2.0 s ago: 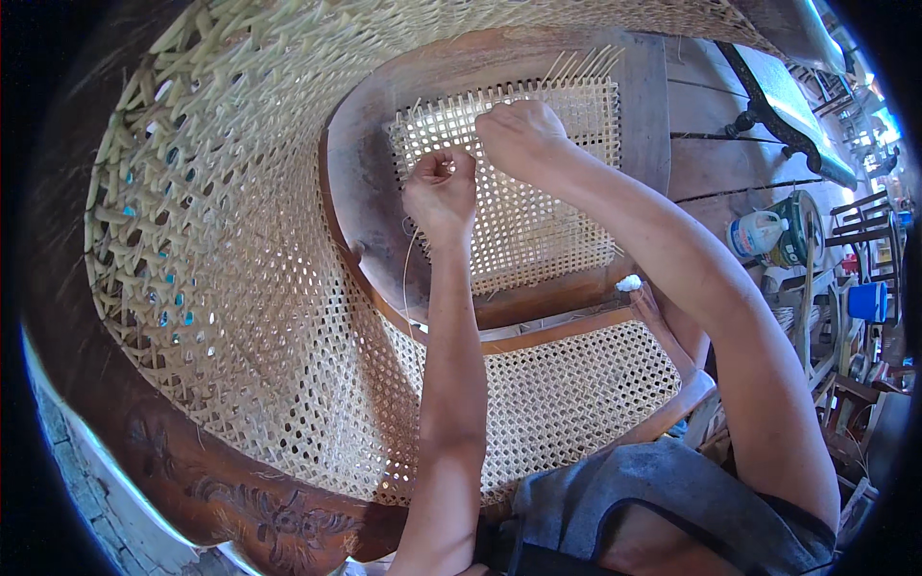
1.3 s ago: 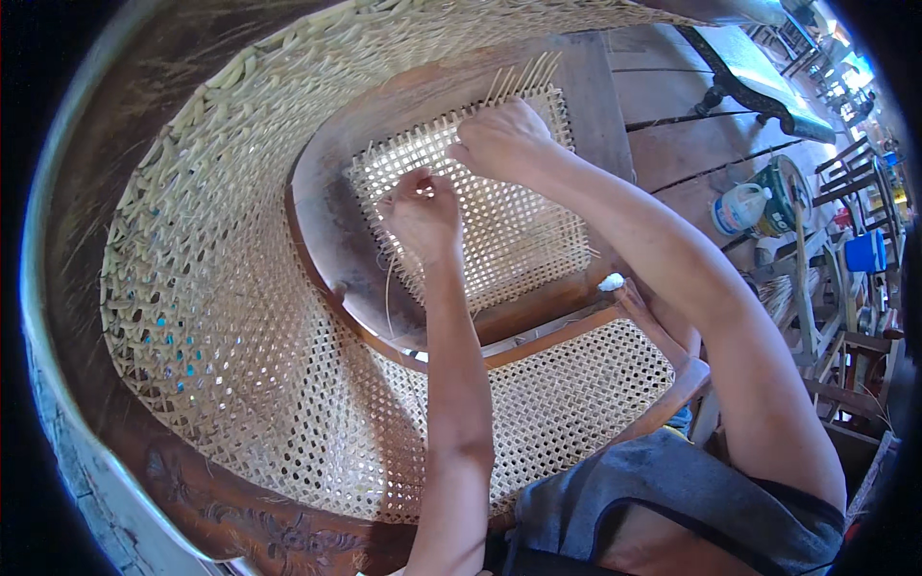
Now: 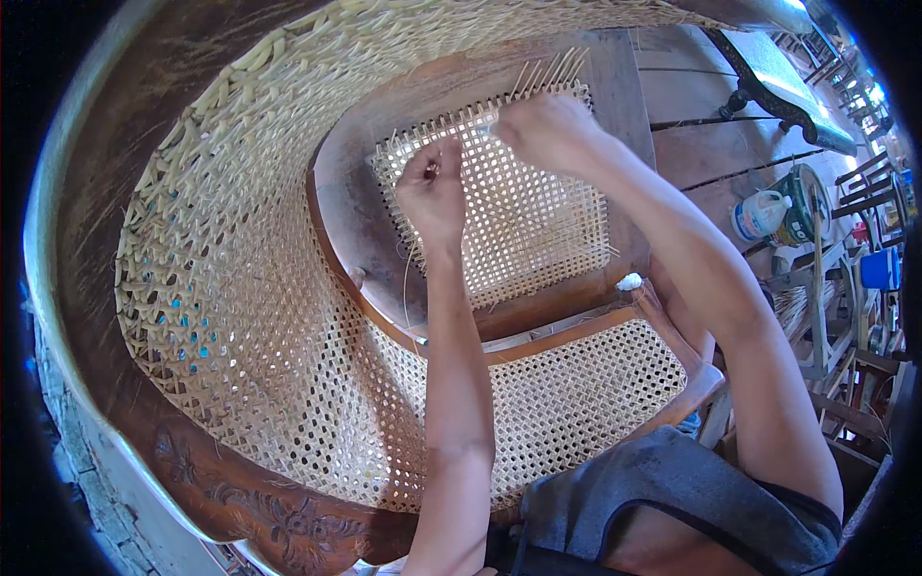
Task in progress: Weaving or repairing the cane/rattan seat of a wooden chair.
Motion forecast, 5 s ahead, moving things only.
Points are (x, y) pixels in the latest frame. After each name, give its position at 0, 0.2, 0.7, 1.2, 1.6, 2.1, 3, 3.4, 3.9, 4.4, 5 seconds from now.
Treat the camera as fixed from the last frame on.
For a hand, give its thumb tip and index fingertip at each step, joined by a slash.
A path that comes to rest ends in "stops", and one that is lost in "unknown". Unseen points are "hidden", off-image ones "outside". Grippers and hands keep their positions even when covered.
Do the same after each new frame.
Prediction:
left hand: (455, 139)/(455, 135) (443, 162)/(445, 166) (453, 154)/(449, 159) (469, 154)/(461, 147) (461, 126)/(463, 126) (445, 153)/(448, 156) (483, 122)/(476, 115) (451, 134)/(456, 136) (449, 139)/(451, 143) (473, 135)/(463, 135) (468, 108)/(469, 104)
right hand: (499, 129)/(520, 133) (500, 145)/(498, 147) (483, 141)/(488, 138) (545, 61)/(572, 72) (510, 112)/(528, 116) (487, 135)/(485, 136) (532, 67)/(559, 76) (516, 123)/(515, 123) (496, 124)/(491, 122) (487, 106)/(515, 102) (508, 99)/(531, 104)

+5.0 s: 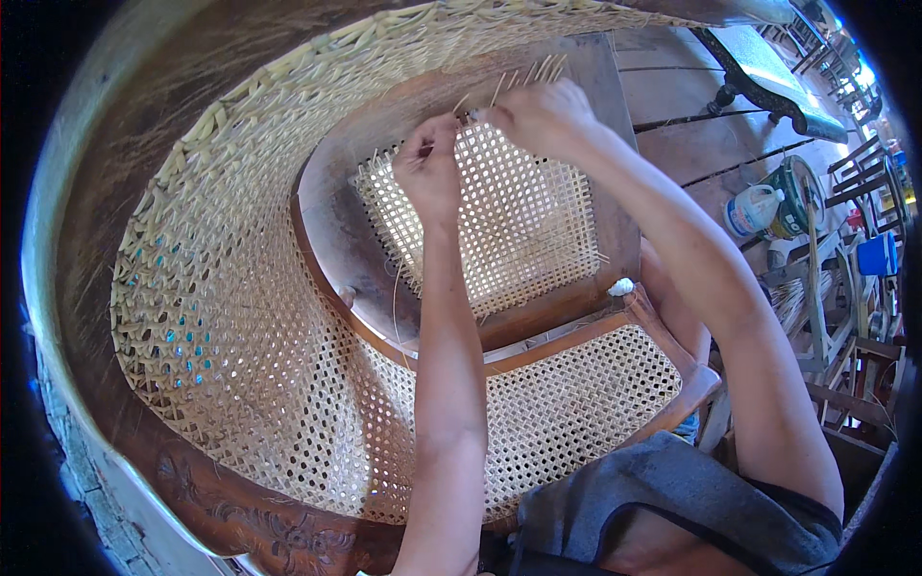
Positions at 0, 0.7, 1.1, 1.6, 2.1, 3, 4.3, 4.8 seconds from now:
long cane strand: (395, 295) (396, 294) (394, 293) (392, 296) (398, 334) hidden hidden hidden
small metal knife: hidden hidden hidden hidden hidden (371, 258) (373, 288) (379, 281)
left hand: (449, 122)/(451, 117) (456, 132)/(448, 143) (458, 139)/(449, 139) (456, 142)/(445, 139) (625, 258)/(629, 243) (377, 262)/(380, 272) (394, 275)/(403, 276) (398, 268)/(404, 270)
right hand: (489, 110)/(514, 114) (483, 130)/(505, 133) (480, 120)/(504, 124) (484, 81)/(516, 90) (620, 224)/(617, 228) (711, 453)/(710, 450) (574, 408)/(584, 395) (680, 444)/(676, 425)

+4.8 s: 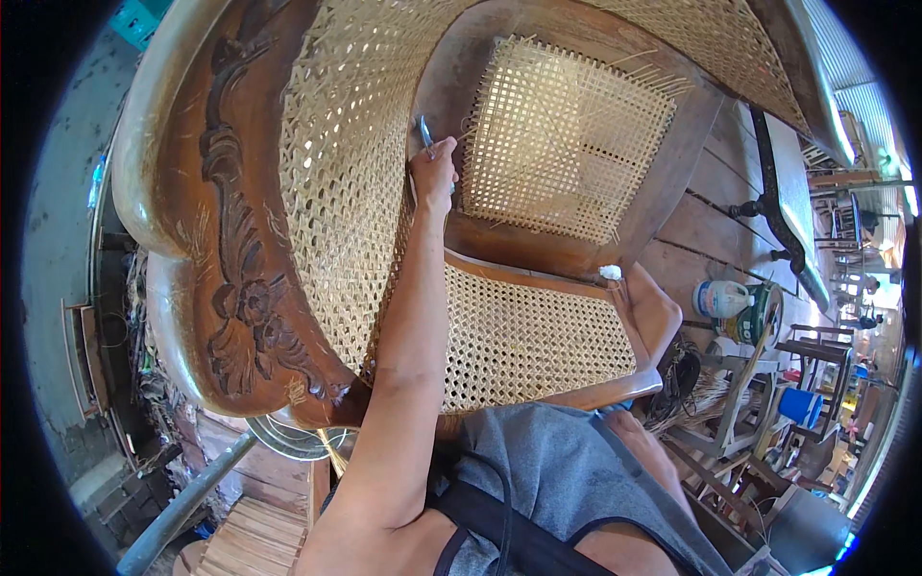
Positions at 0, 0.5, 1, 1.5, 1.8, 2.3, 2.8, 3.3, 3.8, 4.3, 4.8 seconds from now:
long cane strand: hidden hidden hidden hidden (483, 149) (764, 369) (756, 379) (739, 381) (735, 353) (707, 348) (667, 323)
small metal knife: (426, 138) (431, 131) (430, 138) (427, 137) (455, 127) (667, 300) (662, 316) (640, 326) (646, 298) (617, 295) (576, 276)
yellow-handled pliers: hidden hidden hidden hidden hidden (600, 435) (600, 435) (600, 435) (600, 435) (635, 454) (638, 341)
left hand: (453, 137)/(454, 144) (463, 143)/(467, 156) (467, 140)/(463, 162) (462, 147)/(461, 160) (486, 137)/(485, 152) (675, 317)/(657, 310) (661, 344)/(658, 329) (637, 352)/(630, 345) (647, 325)/(644, 321) (620, 318)/(617, 314) (579, 303)/(579, 298)
right hand: (611, 426)/(612, 409) (480, 139)/(476, 133) (475, 139)/(476, 131) (472, 128)/(475, 125) (494, 164)/(493, 147) (723, 293)/(705, 292) (720, 336)/(711, 329) (731, 314)/(724, 315) (701, 359)/(696, 362) (622, 453)/(618, 438) (624, 339)/(612, 325)

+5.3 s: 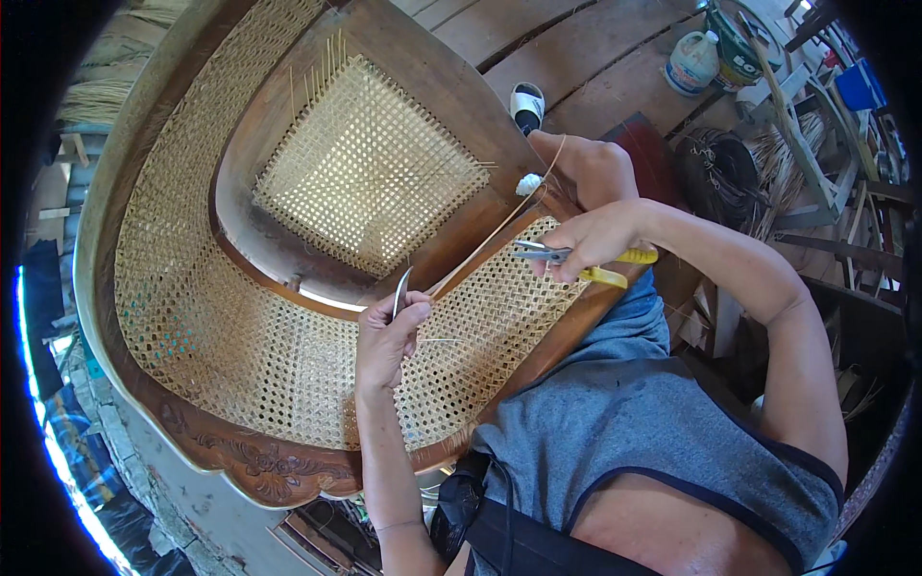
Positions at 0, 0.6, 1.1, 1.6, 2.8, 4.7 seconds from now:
long cane strand: (452, 275) (433, 276) (424, 254) (412, 267) (506, 233) (498, 206)
small metal knife: (401, 294) (388, 300) (398, 281) (393, 299) (461, 276) (452, 240)
yellow-handled pliers: (582, 261) (604, 242) (638, 336) stops
small white wad: (529, 184) (529, 184) (529, 184) (529, 184) (575, 114) (560, 205)
left hand: (425, 306)/(427, 299) (415, 305)/(416, 305) (422, 287)/(424, 281) (413, 303)/(413, 299) (468, 291)/(473, 292) (467, 250)/(469, 253)
right hand: (563, 278)/(543, 274) (573, 269)/(577, 264) (591, 292)/(586, 288) (567, 92)/(577, 91) (610, 91)/(582, 90) (556, 181)/(541, 169)

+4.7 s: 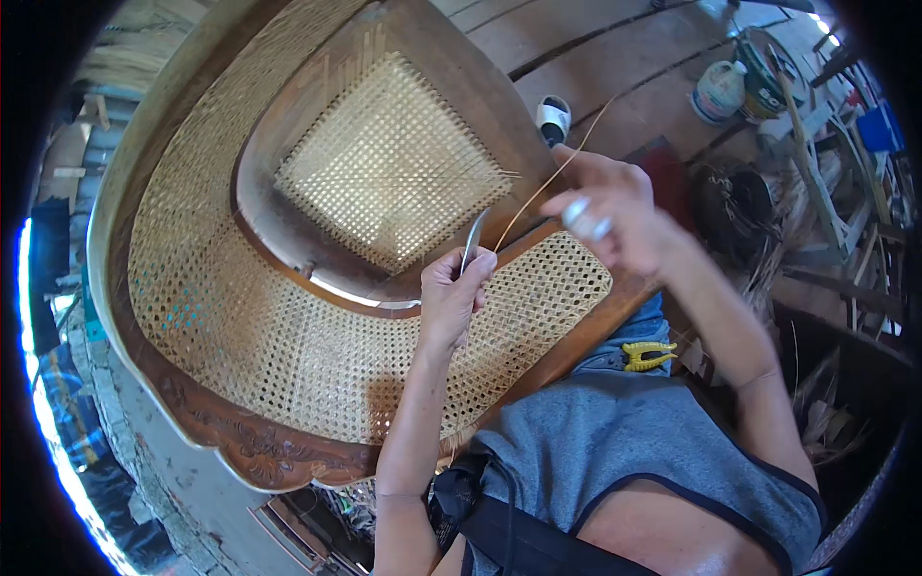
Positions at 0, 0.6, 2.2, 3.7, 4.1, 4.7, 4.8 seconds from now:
long cane strand: (521, 213) (531, 237) hidden (503, 165) (653, 247) (569, 195) (569, 173)
small metal knife: (473, 242) (482, 286) hidden hidden hidden (527, 211) (485, 241)
small white wad: (583, 219) (552, 190) (764, 94) (792, 74) (771, 87) (659, 156) (717, 73)
left hand: (486, 253)/(488, 256) (508, 305)/(509, 314) (155, 475)/(147, 457) unknown
right hand: (581, 195)/(566, 181) (545, 193)/(542, 193) (783, 110)/(770, 96) (781, 61)/(783, 62) (844, 144)/(853, 136) (652, 108)/(624, 108) (706, 45)/(684, 40)

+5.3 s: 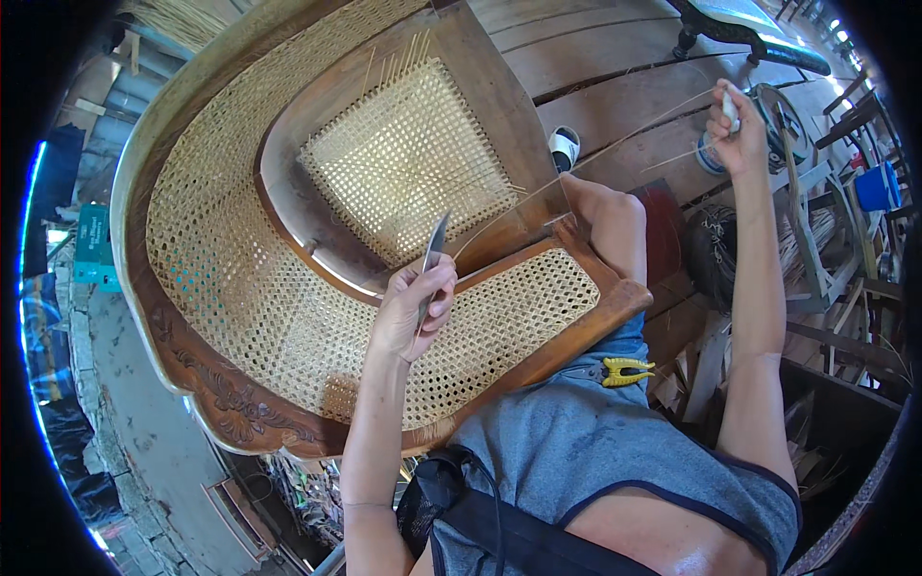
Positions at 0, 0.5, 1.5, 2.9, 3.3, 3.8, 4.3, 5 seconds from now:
long cane strand: (555, 180) (588, 197) (500, 222) (416, 305) (484, 261) (401, 289) (422, 211) (356, 192)
small metal knife: (434, 256) (463, 266) (426, 275) (510, 245) (394, 325) (460, 230) (435, 195) (364, 171)
small white wad: (730, 111) (730, 131) (545, 226) (553, 221) stops
left hand: (448, 264)/(448, 273) (487, 279)/(482, 284) (439, 286)/(438, 285) (196, 423)/(193, 418) (308, 372)/(310, 358) (250, 471)/(230, 448) (419, 220)/(427, 213) (363, 194)/(362, 191)
right hand: (732, 92)/(718, 83) (735, 118)/(724, 109) (552, 228)/(540, 223) (508, 274)/(514, 276) (411, 345)/(419, 327) (469, 252)/(483, 243) (433, 214)/(446, 201) (362, 184)/(374, 169)

